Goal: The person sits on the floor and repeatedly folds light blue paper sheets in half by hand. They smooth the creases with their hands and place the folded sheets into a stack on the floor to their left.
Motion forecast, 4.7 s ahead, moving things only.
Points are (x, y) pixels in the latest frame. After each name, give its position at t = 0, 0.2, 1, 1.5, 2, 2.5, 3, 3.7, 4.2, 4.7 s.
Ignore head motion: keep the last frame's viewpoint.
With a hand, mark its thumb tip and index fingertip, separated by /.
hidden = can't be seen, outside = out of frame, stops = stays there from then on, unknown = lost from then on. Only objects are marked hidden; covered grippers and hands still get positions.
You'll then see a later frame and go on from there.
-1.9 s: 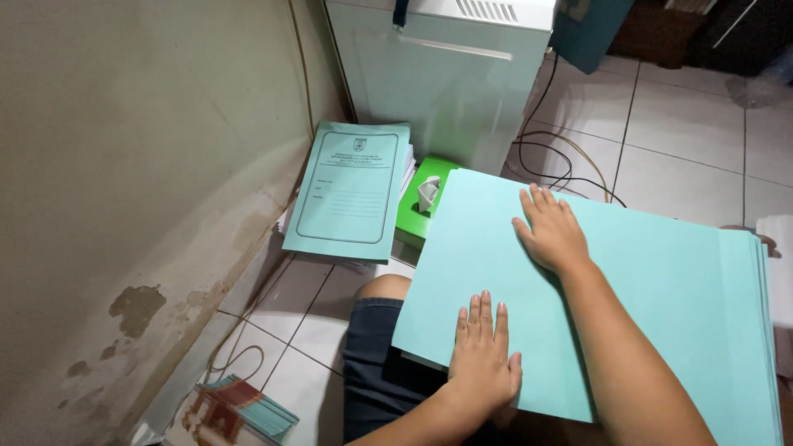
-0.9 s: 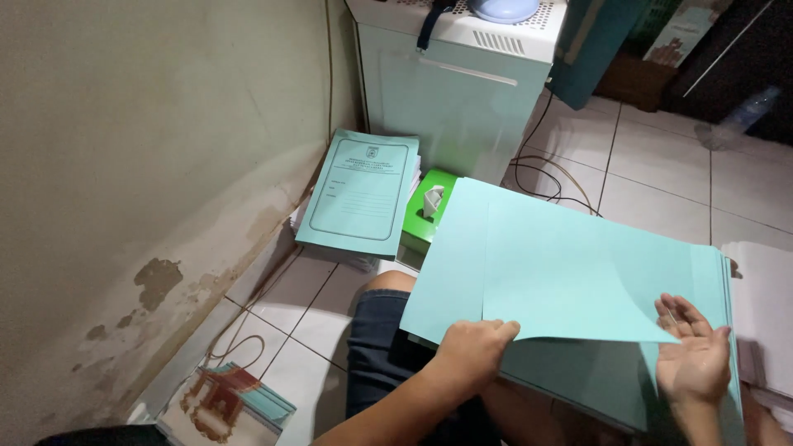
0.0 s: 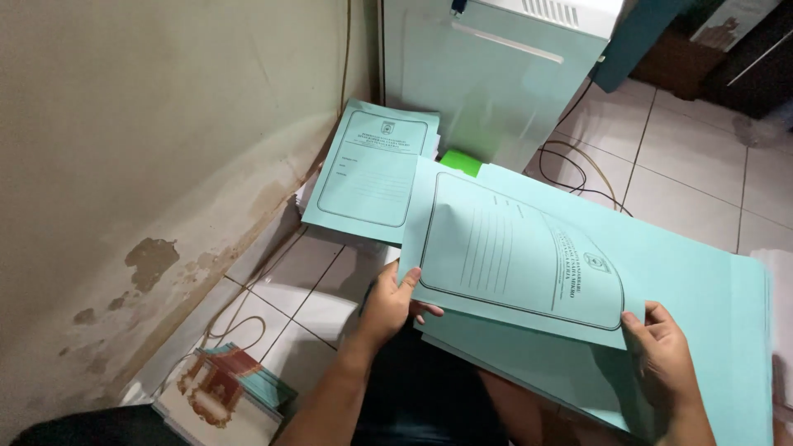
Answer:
light blue printed paper sheet: (520, 251) (508, 261) (491, 250) (398, 160) (375, 169) stops
left hand: (419, 266)/(420, 257) (408, 282)/(418, 280) (399, 266)/(376, 283) (374, 247)/(368, 278) (344, 222)/(347, 226) (343, 212)/(343, 222) (307, 207)/(282, 211) (493, 289)/(455, 250) stops
right hand: (626, 313)/(625, 313) (610, 317)/(609, 312) (665, 310)/(573, 268) (427, 236)/(461, 190) (406, 206)/(422, 184) (405, 202)/(424, 179) (400, 191)/(432, 183) (692, 403)/(737, 394) (692, 392)/(739, 423) (691, 388)/(749, 418)

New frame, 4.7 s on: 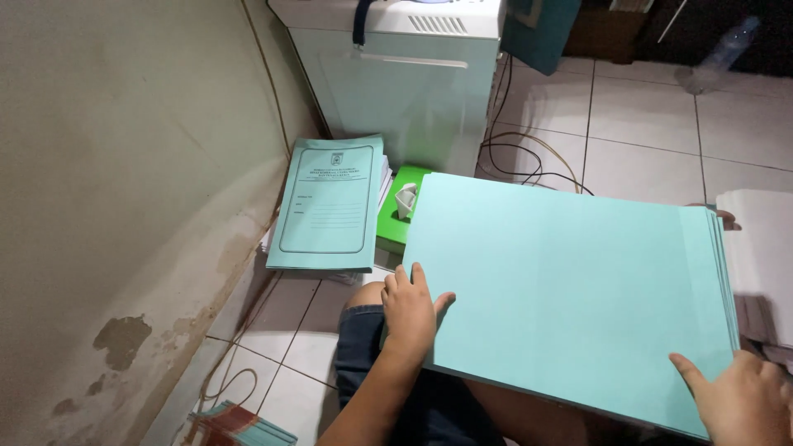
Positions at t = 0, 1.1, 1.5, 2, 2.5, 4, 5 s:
light blue printed paper sheet: (564, 295) (541, 288) (492, 282) (491, 287) (485, 285) (479, 289) (472, 287)
left hand: (452, 294)/(413, 265) (384, 275)/(366, 264) (421, 273)/(402, 249) (592, 297)/(591, 269) (608, 317)/(624, 274) (586, 287)/(581, 248) (584, 287)/(579, 249)
right hand: (675, 355)/(740, 374) (672, 359)/(681, 334) (611, 338)/(624, 310) (622, 338)/(615, 328) (599, 361)/(596, 327) (595, 303)/(600, 266) (595, 352)/(595, 308)

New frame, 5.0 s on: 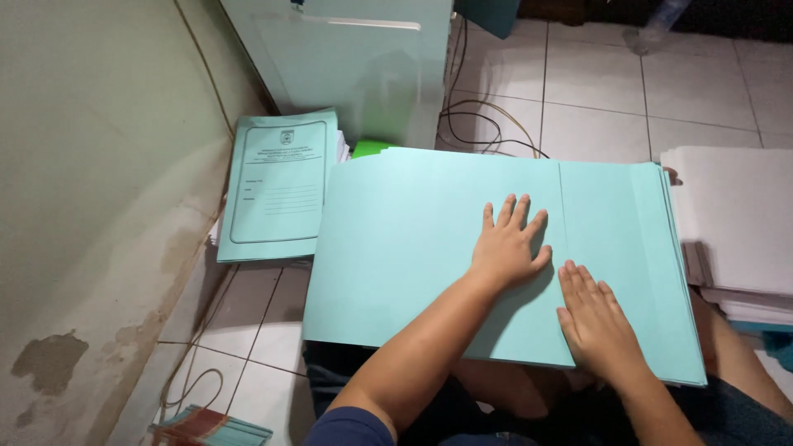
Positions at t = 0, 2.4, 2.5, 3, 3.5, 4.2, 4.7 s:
light blue printed paper sheet: (440, 258) (552, 237) (538, 238) (512, 247) (503, 256) stops
left hand: (550, 249)/(543, 212) (534, 236)/(544, 249) (510, 230)/(519, 245) (472, 240)/(465, 241) (442, 256)/(429, 258) (534, 242)/(516, 204) (528, 230)/(532, 204)
right hand: (562, 310)/(560, 268) (625, 293)/(614, 267) (562, 313)/(553, 289) (596, 283)/(592, 261) (552, 312)/(563, 271) (543, 322)/(560, 276) (532, 219)/(537, 192)

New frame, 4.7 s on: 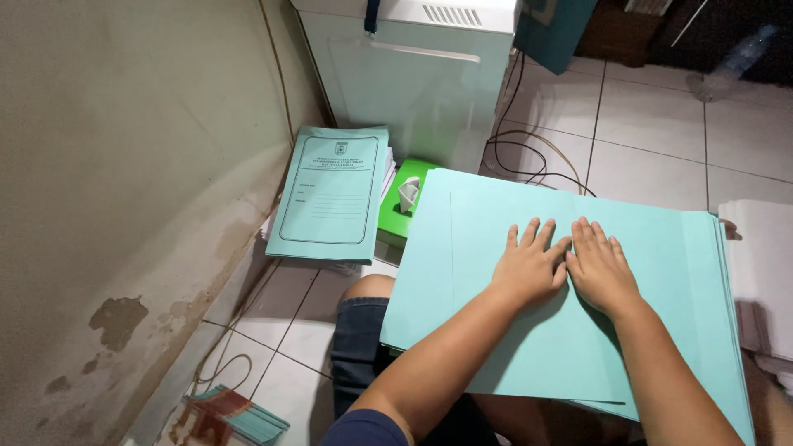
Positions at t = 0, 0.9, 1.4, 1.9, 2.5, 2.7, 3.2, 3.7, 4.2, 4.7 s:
light blue printed paper sheet: (533, 291) (528, 295) (534, 294) (540, 292) (537, 297) (536, 298) (540, 294) (551, 290) (566, 300) (500, 245)
left hand: (563, 266)/(569, 240) (557, 255)/(551, 225) (557, 254)/(551, 224) (483, 228)/(464, 202) (506, 271)/(468, 241) (507, 208)/(470, 186) (566, 341)/(550, 291) (512, 370)/(527, 342) (538, 392)/(545, 407) (378, 284)/(382, 279)
right hand: (568, 256)/(576, 229) (564, 252)/(571, 224) (562, 242)/(569, 215) (589, 343)/(599, 303) (551, 244)/(565, 221) (554, 249)/(566, 226) (562, 265)/(576, 239) (615, 356)/(622, 320) (593, 357)/(567, 360) (526, 315)/(561, 292)

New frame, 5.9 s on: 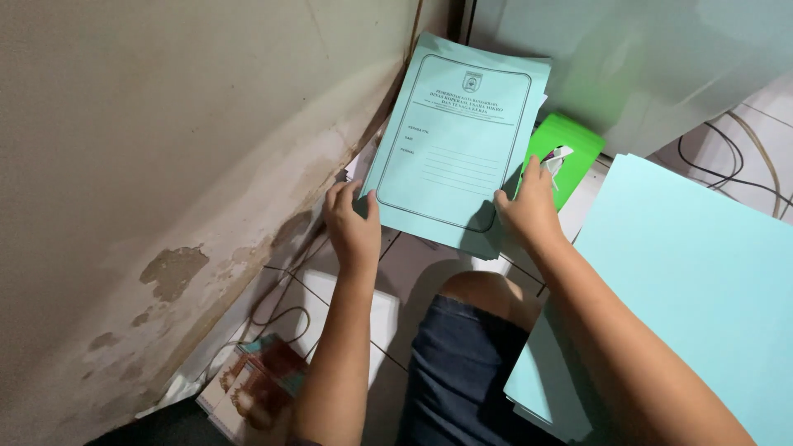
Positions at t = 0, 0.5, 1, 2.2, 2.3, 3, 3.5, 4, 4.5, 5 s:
light blue paper sheet: (682, 310) (682, 310) (682, 310) (722, 355) (724, 356) (709, 360) (730, 377) (728, 391) (734, 392) (724, 399)
stack of large light blue sheets: (682, 313) (682, 313) (682, 313) (751, 386) (756, 391) (781, 418) outside outside outside outside
left hand: (370, 191)/(357, 184) (383, 193)/(364, 182) (496, 285)/(500, 263) (557, 324)/(541, 301) (558, 326)/(546, 307) (553, 318)/(543, 295) (584, 359)/(555, 310) (585, 346)/(570, 311) (601, 336)/(573, 302) (612, 349)/(581, 299)
right hand: (496, 194)/(532, 161) (470, 218)/(516, 180) (579, 355)/(612, 279) outside outside outside outside outside outside outside

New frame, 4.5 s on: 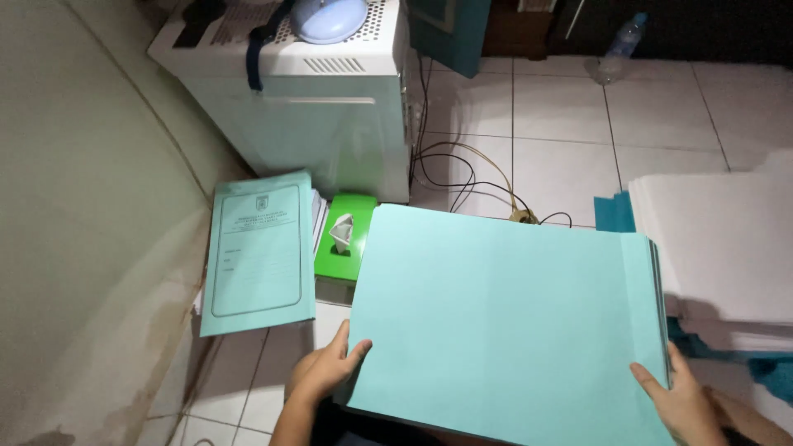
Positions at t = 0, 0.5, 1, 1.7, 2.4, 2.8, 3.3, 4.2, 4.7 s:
light blue paper sheet: (508, 328) (498, 337) (497, 332) (503, 326) (463, 311) (430, 320) (423, 328) (412, 337) (417, 334)
stack of large light blue sheets: (508, 332) (513, 333) (541, 380) (647, 435) stops
left hand: (368, 340)/(360, 325) (365, 346)/(359, 321) (371, 359)/(342, 333) (369, 356)/(336, 340) (313, 357)/(321, 361) (274, 362)/(278, 363) (517, 340)/(517, 313) (528, 327)/(526, 284) (520, 325)/(513, 282)
right hand: (635, 362)/(664, 340) (633, 370)/(663, 345) (632, 390)/(681, 362) (580, 406)/(588, 380) (570, 389)/(589, 362) (577, 386)/(600, 352) (553, 371)/(571, 343) (539, 402)/(528, 361) (528, 378)/(531, 338)

